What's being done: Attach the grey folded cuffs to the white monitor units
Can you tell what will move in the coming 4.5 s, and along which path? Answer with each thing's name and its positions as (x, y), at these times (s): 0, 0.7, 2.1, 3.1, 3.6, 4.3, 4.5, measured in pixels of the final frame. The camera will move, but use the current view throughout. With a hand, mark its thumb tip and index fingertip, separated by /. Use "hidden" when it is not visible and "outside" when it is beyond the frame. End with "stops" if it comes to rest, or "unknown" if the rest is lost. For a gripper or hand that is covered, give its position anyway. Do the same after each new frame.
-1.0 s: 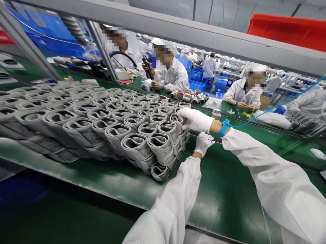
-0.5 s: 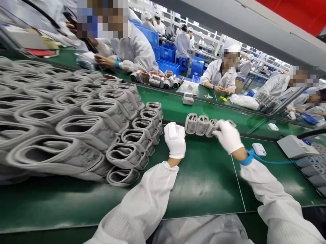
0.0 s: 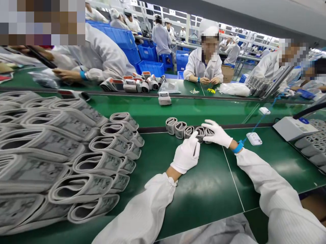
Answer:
grey folded cuff: (209, 134) (223, 131) (232, 139) (228, 142) (222, 142) (218, 150) (216, 153)
white monitor unit: (194, 146) (198, 145) (220, 138) (222, 137) (216, 133) (217, 139) (215, 141)
left hand: (197, 148)/(200, 143) (201, 147)/(201, 145) (216, 125)/(224, 140) (220, 146)/(221, 130) (216, 143)/(217, 131) (219, 146)/(216, 143) (213, 143)/(212, 147)
right hand: (203, 139)/(203, 125) (226, 124)/(220, 124) (222, 152)/(227, 131) (219, 149)/(222, 136) (227, 142)/(220, 136) (221, 150)/(215, 142) (219, 151)/(213, 145)

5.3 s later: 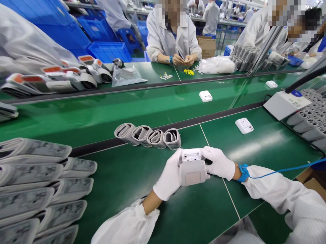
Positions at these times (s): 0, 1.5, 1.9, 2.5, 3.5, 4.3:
grey folded cuff: (193, 173) (106, 97) stops
grey folded cuff: (172, 139) (172, 139) (172, 139) (173, 137) (198, 149) (209, 144)
white monitor unit: (192, 156) (98, 87) stops
white monitor unit: (205, 96) hidden (185, 101) (153, 156) (180, 155) (191, 148)
left hand: (193, 156)/(188, 161) (183, 163)/(187, 149) (179, 158)/(181, 146) (162, 156)/(161, 147) (191, 155)/(181, 141) (194, 150)/(194, 137)

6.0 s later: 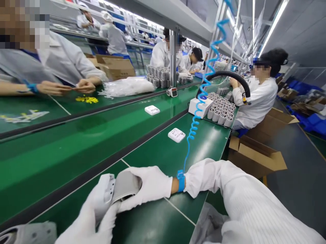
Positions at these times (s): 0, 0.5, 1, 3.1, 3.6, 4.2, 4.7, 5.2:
grey folded cuff: (126, 185) (110, 211) (89, 235) hidden hidden hidden hidden hidden
grey folded cuff: (38, 234) (38, 234) (38, 234) (38, 234) (20, 241) (97, 190) (122, 189) (133, 165)
white monitor unit: hidden (95, 197) (81, 212) hidden hidden hidden hidden hidden
white monitor unit: (152, 110) (152, 110) (152, 110) (100, 211) outside hidden (60, 227) (65, 211)
right hand: (114, 219)/(114, 179) (119, 195)/(109, 183) (117, 212)/(117, 203) (104, 212)/(82, 211) outside (82, 184)/(76, 190) (133, 183)/(102, 184) (124, 188)/(121, 157)

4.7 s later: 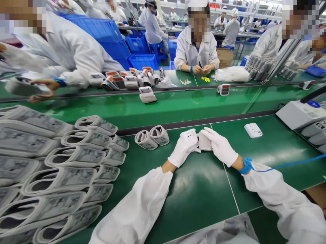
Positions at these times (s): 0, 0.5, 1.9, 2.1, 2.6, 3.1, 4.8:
grey folded cuff: (205, 141) (215, 132) (208, 142) (209, 142) (199, 144) (196, 154) (204, 86)
white monitor unit: (190, 138) (193, 133) (199, 141) (201, 139) (192, 134) (196, 140) (202, 80)
left hand: (200, 139)/(197, 130) (199, 140)/(188, 119) (209, 148)/(198, 129) (207, 152)/(201, 127) (201, 143)/(197, 130) (197, 139)/(200, 138) (190, 126)/(190, 117)
right hand: (212, 142)/(202, 131) (211, 141)/(213, 122) (205, 148)/(204, 133) (202, 150)/(207, 131) (208, 141)/(202, 134) (201, 152)/(196, 140) (197, 86)/(201, 84)

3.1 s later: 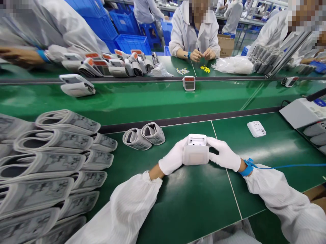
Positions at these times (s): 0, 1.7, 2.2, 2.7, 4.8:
grey folded cuff: (196, 155) (205, 55) (135, 75) stops
white monitor unit: (197, 141) (202, 44) (126, 59) stops
white monitor unit: (256, 129) (256, 129) (256, 129) (256, 146) (213, 223)
left hand: (197, 140)/(200, 137) (189, 123)/(189, 113) (192, 124)/(194, 117) (215, 151)/(215, 146) (224, 202)/(204, 171)
right hand: (203, 155)/(197, 141) (197, 77)/(201, 75) (240, 114)/(249, 111) (244, 132)/(252, 122) (227, 206)/(209, 200)

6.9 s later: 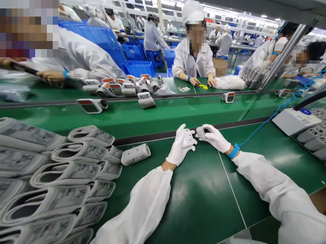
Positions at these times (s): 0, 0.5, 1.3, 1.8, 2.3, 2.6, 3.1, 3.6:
grey folded cuff: (201, 132) (204, 130) (197, 140) (197, 143) (200, 143) (201, 144) (194, 147) (190, 152)
left hand: (185, 130)/(186, 125) (185, 128)/(185, 129) (181, 142)/(184, 132) (197, 149)/(194, 133) (198, 148)/(192, 128) (198, 149)/(195, 130) (196, 143)/(189, 131) (192, 141)/(193, 136)
right hand: (204, 136)/(202, 127) (208, 131)/(205, 121) (192, 152)/(197, 129) (191, 154)/(195, 132) (195, 148)/(197, 134) (195, 147)/(196, 134) (199, 140)/(194, 134) (195, 149)/(190, 140)

